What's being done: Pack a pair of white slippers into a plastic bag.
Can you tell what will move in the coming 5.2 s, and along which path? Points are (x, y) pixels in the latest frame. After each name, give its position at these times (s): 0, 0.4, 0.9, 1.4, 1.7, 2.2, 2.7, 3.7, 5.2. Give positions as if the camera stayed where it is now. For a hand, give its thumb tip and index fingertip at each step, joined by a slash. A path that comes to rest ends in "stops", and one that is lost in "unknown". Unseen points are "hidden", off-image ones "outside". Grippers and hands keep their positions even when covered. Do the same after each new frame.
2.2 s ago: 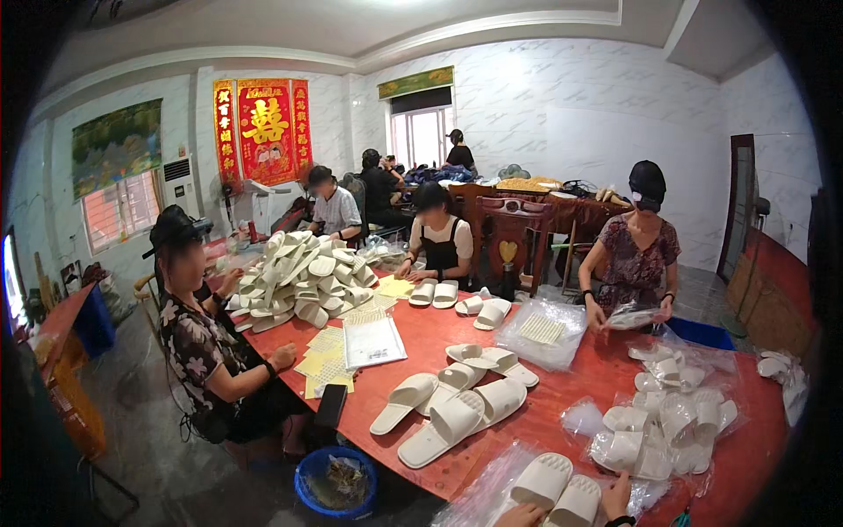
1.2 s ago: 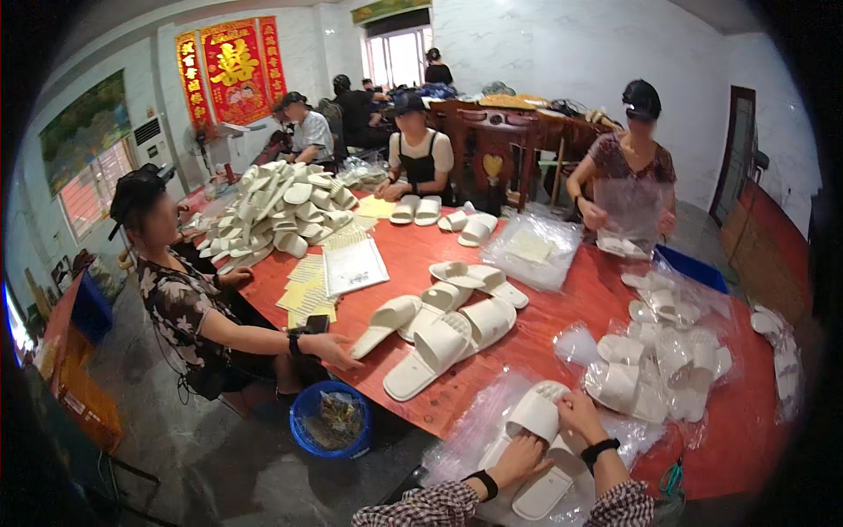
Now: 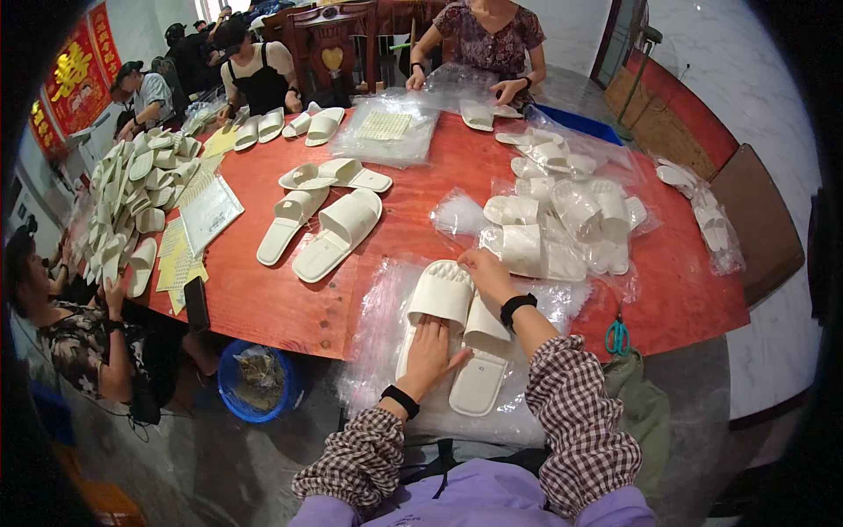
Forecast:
pair of white ribbed slippers: (461, 329) (461, 329) (459, 329) (462, 336) (458, 343) (458, 343) (457, 335) (461, 339) (426, 330)
left hand: (468, 352)/(441, 323) (473, 350)/(448, 327) (470, 348)/(447, 319) (453, 391)/(445, 355) (447, 329)/(452, 310) (471, 300)/(470, 297) (457, 289)/(459, 290) (463, 299)/(464, 298) (440, 345)/(429, 332)
right hand: (468, 263)/(462, 261) (469, 267)/(466, 261) (468, 273)/(462, 265) (483, 268)/(488, 268) (478, 290)/(480, 288) (482, 297)/(484, 297) (481, 289)/(482, 282) (474, 301)/(475, 299) (500, 379)/(517, 329)

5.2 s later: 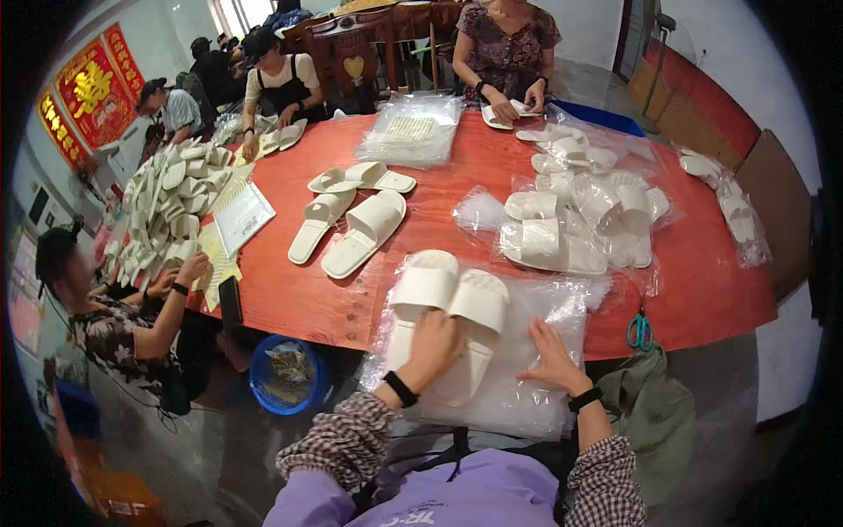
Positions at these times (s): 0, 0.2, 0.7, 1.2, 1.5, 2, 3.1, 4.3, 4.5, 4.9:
pair of white ribbed slippers: (445, 323) (344, 273) (302, 269) stops
pair of plain white slippers: (544, 233) (544, 233) (544, 233) (534, 230) (542, 211) (464, 376) (495, 340) stops
clear plastic bag: (547, 236) (547, 236) (547, 236) (539, 233) (552, 217) (465, 371) (485, 342) stops
left hand: (459, 338)/(448, 325) (355, 292)/(349, 282) (470, 360)/(483, 323) (480, 369)/(489, 329) (479, 369)/(486, 329) (474, 354)/(474, 318) (406, 311)/(400, 298) (405, 344)/(394, 322) (413, 327)/(409, 316) (369, 310)/(362, 271)
right hand: (519, 372)/(536, 322) (511, 376)/(527, 324) (517, 365)/(524, 327) (550, 240)/(554, 238) (556, 213)/(558, 212) (571, 297)/(564, 274) (565, 307)/(565, 308) (538, 342)/(553, 313) (530, 350)/(544, 316) (529, 355)/(546, 319)

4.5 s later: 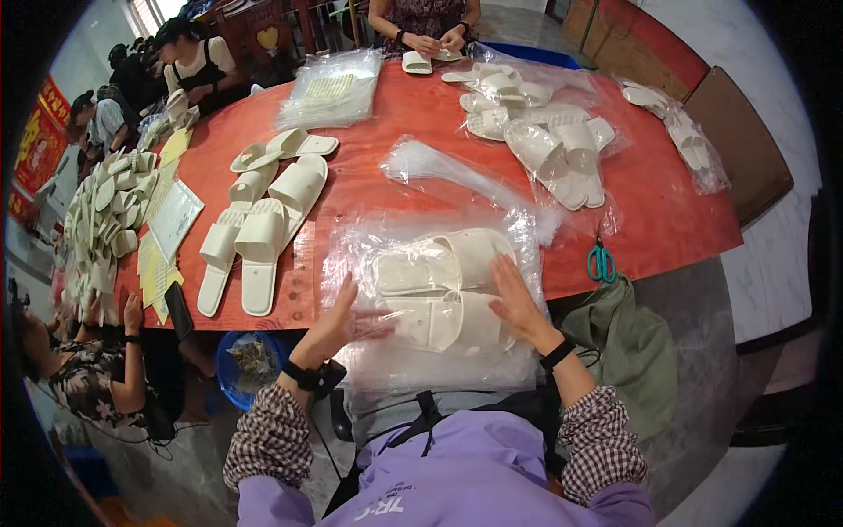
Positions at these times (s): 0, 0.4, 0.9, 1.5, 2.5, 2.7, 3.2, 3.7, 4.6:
pair of plain white slippers: (444, 290) (441, 290) (440, 297) (466, 302) (427, 289) (390, 289) (239, 324) (440, 277) (432, 293)
clear plastic bag: (432, 292) (433, 294) (420, 293) (437, 284) (423, 309) (402, 310) (418, 295) (426, 305) (430, 301)
left hand: (359, 292)/(356, 281) (309, 284)/(296, 243) (401, 315)/(428, 301) (456, 310)/(474, 295) (408, 313)/(408, 306) (376, 308)/(384, 293) (236, 357)/(230, 337) (443, 311)/(440, 302) (428, 332)/(433, 309)
right hand: (489, 298)/(499, 259) (489, 302)/(502, 262) (502, 298)/(511, 257) (503, 301)/(511, 270) (487, 344)/(490, 283) (490, 340)/(481, 283) (479, 338)/(471, 277) (484, 331)/(469, 289) (594, 258)/(608, 245)

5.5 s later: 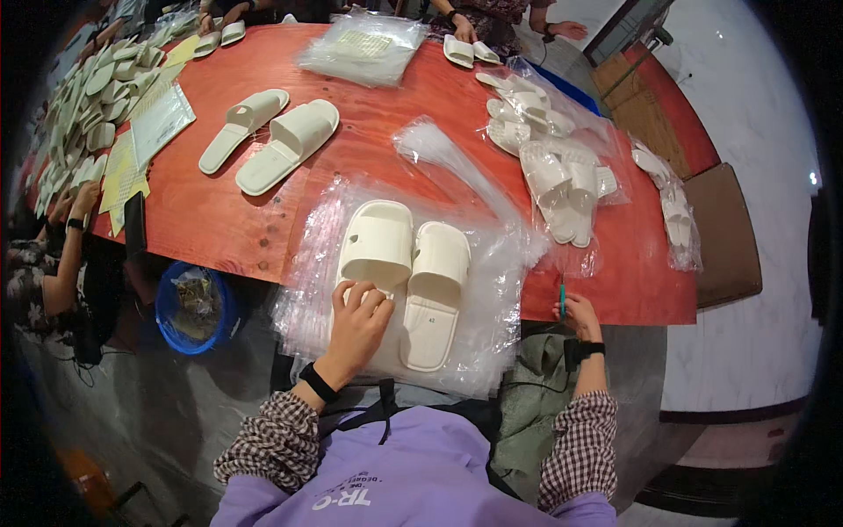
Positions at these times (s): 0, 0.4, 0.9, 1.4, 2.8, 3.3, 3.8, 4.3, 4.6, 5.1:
pair of plain white slippers: (404, 279) (401, 278) (405, 278) (402, 292) (419, 268) stops
teal scissors: (562, 298) (485, 344) (439, 331) (575, 295) (538, 276) (578, 287) (565, 287) stops
left hand: (387, 312)/(389, 306) (382, 311)/(388, 301) (381, 317)/(388, 307) (342, 312)/(348, 307) (151, 341)/(157, 341) (167, 309)/(142, 294) (411, 332)/(420, 295) (424, 312)/(430, 278) (454, 373)/(470, 354) (395, 363)/(398, 353)
right hand: (559, 302)/(563, 293) (500, 351)/(470, 334) (430, 337)/(419, 337) (565, 296)/(570, 292) (547, 262)/(545, 256) (539, 257)/(536, 255) (580, 277)/(578, 274) (715, 332)/(715, 324) (496, 366)/(498, 356) (597, 354)/(601, 346)

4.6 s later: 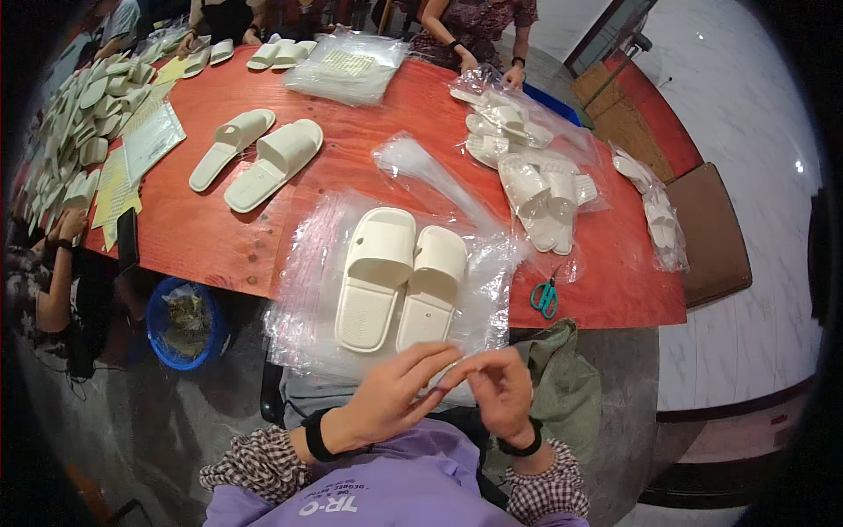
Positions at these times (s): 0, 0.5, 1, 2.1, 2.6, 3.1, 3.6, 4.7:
left hand: (436, 378)/(451, 359) (379, 371)/(382, 361) (370, 360)/(367, 353) (396, 292)/(391, 289) (399, 292)/(396, 284) (392, 297)/(392, 280) (387, 295)/(392, 278) (402, 234)/(405, 235)
right hand: (476, 370)/(478, 360) (578, 354)/(582, 347) (439, 319)/(439, 301) (437, 289)/(437, 277) (443, 225)/(441, 222) (403, 208)/(398, 211) (387, 211)/(382, 213) (426, 226)/(424, 223)

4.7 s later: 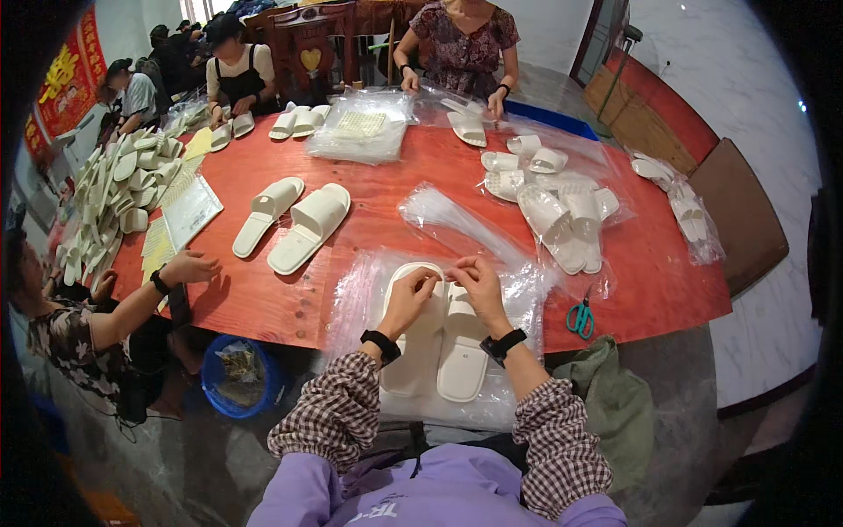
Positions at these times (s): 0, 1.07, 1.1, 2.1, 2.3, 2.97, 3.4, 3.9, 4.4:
pair of plain white slippers: (439, 329) (435, 334) (434, 334) (432, 324) (381, 312) (269, 273) stops
bagged pair of white slippers: (564, 224) (564, 224) (564, 224) (564, 224) (564, 224) (564, 224) (565, 220) (564, 223) (604, 214)
left hand: (435, 280)/(438, 280) (441, 291)/(441, 291) (441, 292)/(440, 292) (445, 345)/(440, 316) (383, 329)/(378, 298) (422, 342)/(427, 321) (424, 351)/(429, 326) (424, 360)/(428, 332) (429, 350)/(433, 323)
right hand: (455, 270)/(454, 267) (447, 288)/(453, 289) (447, 289)/(453, 290) (484, 343)/(495, 315) (477, 352)/(497, 316) (477, 347)/(494, 313) (553, 247)/(571, 245) (580, 218)/(579, 224) (663, 159)/(652, 153)

